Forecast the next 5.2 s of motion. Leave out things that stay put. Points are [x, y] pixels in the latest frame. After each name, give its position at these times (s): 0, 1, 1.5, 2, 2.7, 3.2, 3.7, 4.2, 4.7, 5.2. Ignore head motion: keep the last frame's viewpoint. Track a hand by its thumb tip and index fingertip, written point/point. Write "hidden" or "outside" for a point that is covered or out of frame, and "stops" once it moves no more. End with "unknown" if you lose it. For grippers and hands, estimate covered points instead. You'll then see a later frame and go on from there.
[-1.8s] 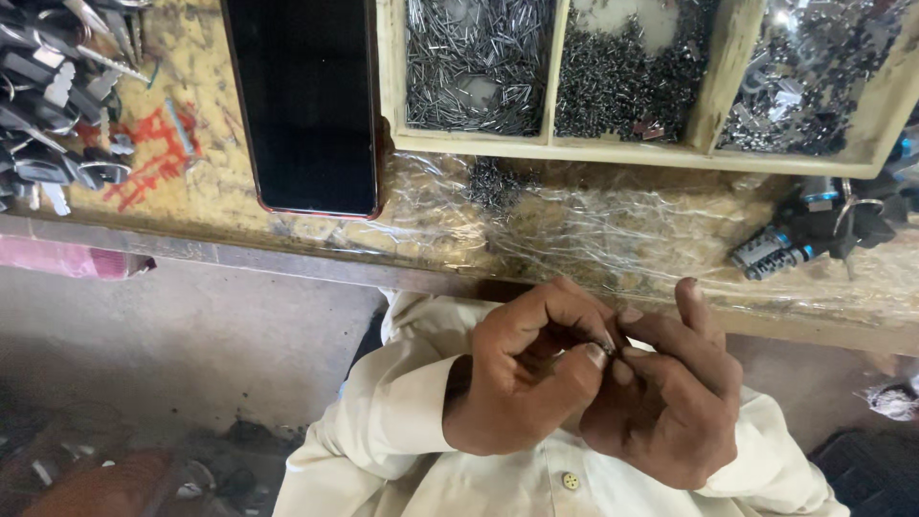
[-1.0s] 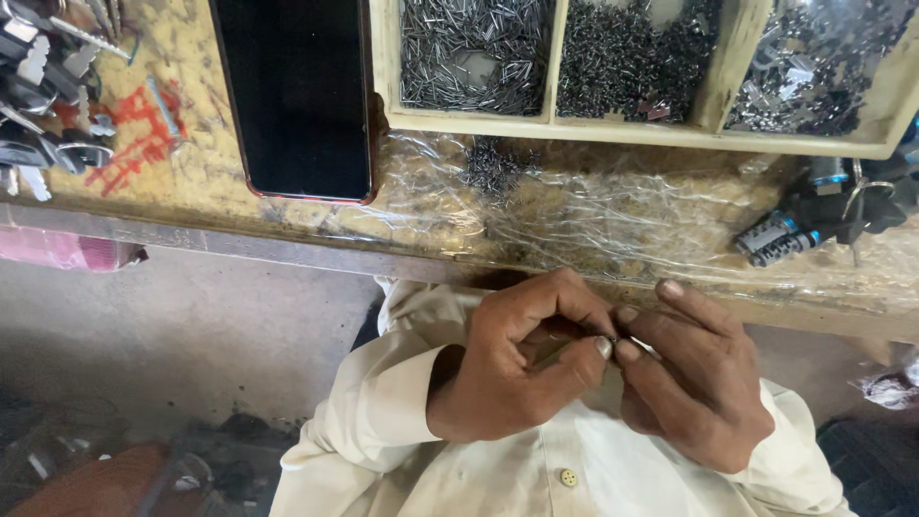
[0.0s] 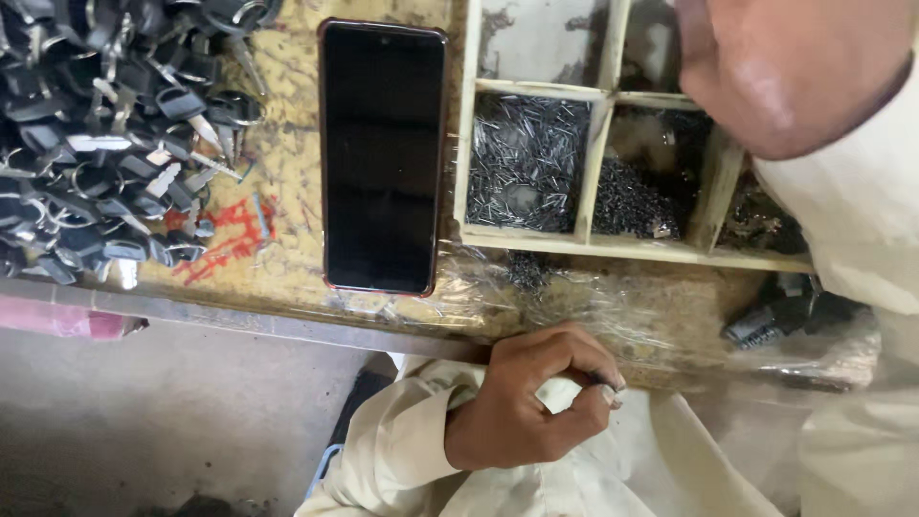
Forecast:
small metal lock shutter piece: [615, 398] [608, 420] [606, 418] hidden hidden hidden hidden hidden hidden hidden
round metal lock cap: hidden [621, 409] [629, 403] [620, 449] hidden hidden hidden [583, 379] hidden hidden
blue-tipped lock cylinder: hidden hidden hidden hidden hidden [838, 36] [655, 371] [621, 387] [617, 400] [634, 455]
left hand: [606, 398]/[615, 383] [590, 429]/[586, 426] [593, 423]/[590, 412] [580, 461]/[568, 447] [603, 461]/[608, 448] [606, 408]/[613, 400] [597, 406]/[595, 400] [590, 395]/[585, 389] [570, 390]/[574, 383] [634, 467]/[635, 400]
right hand: [695, 30]/[701, 5] [636, 424]/[643, 386] [641, 415]/[657, 361] [631, 461]/[617, 413] [803, 205]/[799, 177] [824, 58]/[816, 54] [689, 396]/[698, 379] [641, 385]/[640, 352] [636, 412]/[645, 382] [618, 424]/[634, 425]

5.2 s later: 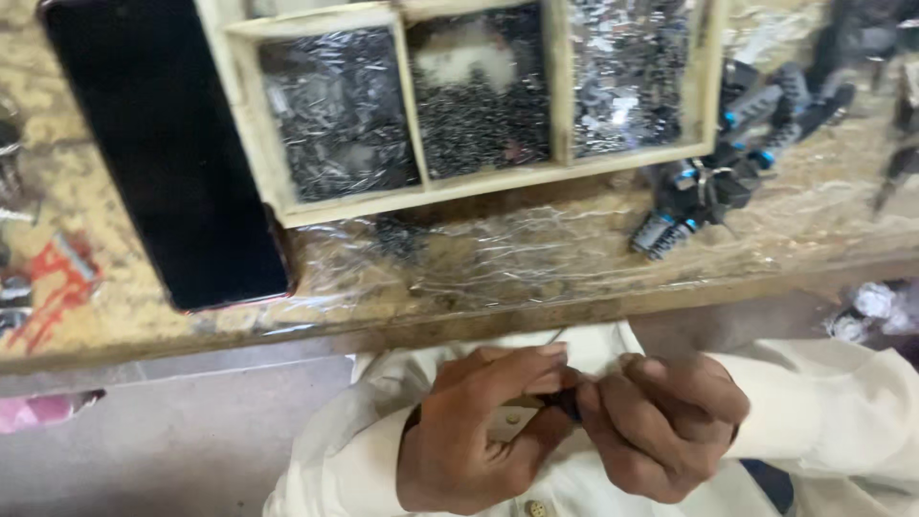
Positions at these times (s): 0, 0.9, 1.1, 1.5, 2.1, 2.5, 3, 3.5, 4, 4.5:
blue-tipped lock cylinder: [569, 402] [541, 338] [541, 335] [551, 344] hidden hidden hidden hidden hidden hidden
black-headed keys on a ring: hidden [736, 280] [692, 301] [628, 321] hidden hidden hidden hidden hidden hidden
small metal lock shutter piece: hidden hidden hidden hidden hidden hidden hidden [507, 421] [518, 431] [530, 413]
left hand: [578, 413]/[560, 344] [545, 357]/[540, 321] [542, 341]/[535, 307] [551, 361]/[538, 326] [570, 417]/[498, 261] [565, 387]/[528, 279] [588, 441]/[580, 405] [500, 417]/[508, 408] [504, 438]/[512, 426] [515, 420]/[522, 411]
right hand: [547, 374]/[557, 372] [776, 336]/[783, 293] [696, 348]/[702, 295] [629, 361]/[616, 299] [739, 263]/[765, 214] [690, 147]/[673, 114] [609, 427]/[615, 425] [550, 319]/[506, 269] [583, 281]/[562, 243] [584, 279]/[585, 256]

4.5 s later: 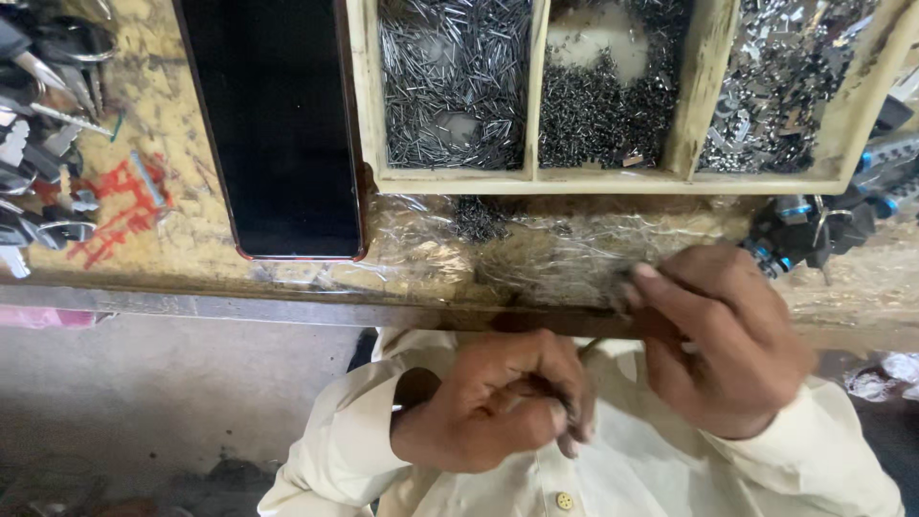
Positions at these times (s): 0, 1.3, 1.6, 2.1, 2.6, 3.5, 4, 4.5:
small metal lock shutter piece: [569, 415] [560, 366] [551, 367] [587, 383] [607, 367] [599, 378] [575, 329] [571, 346]
left hand: [552, 419]/[560, 412] [553, 374]/[559, 357] [551, 378]/[559, 364] [571, 380]/[572, 369] [593, 377]/[587, 362] [589, 388]/[586, 367] [573, 337]/[568, 322] [564, 348]/[564, 333]
right hand: [640, 289]/[652, 268] [617, 287]/[611, 262] [650, 335]/[649, 325] [629, 385]/[628, 372] [640, 373]/[635, 362] [611, 375]/[619, 347] [585, 154]/[543, 121] [572, 242]/[582, 236]

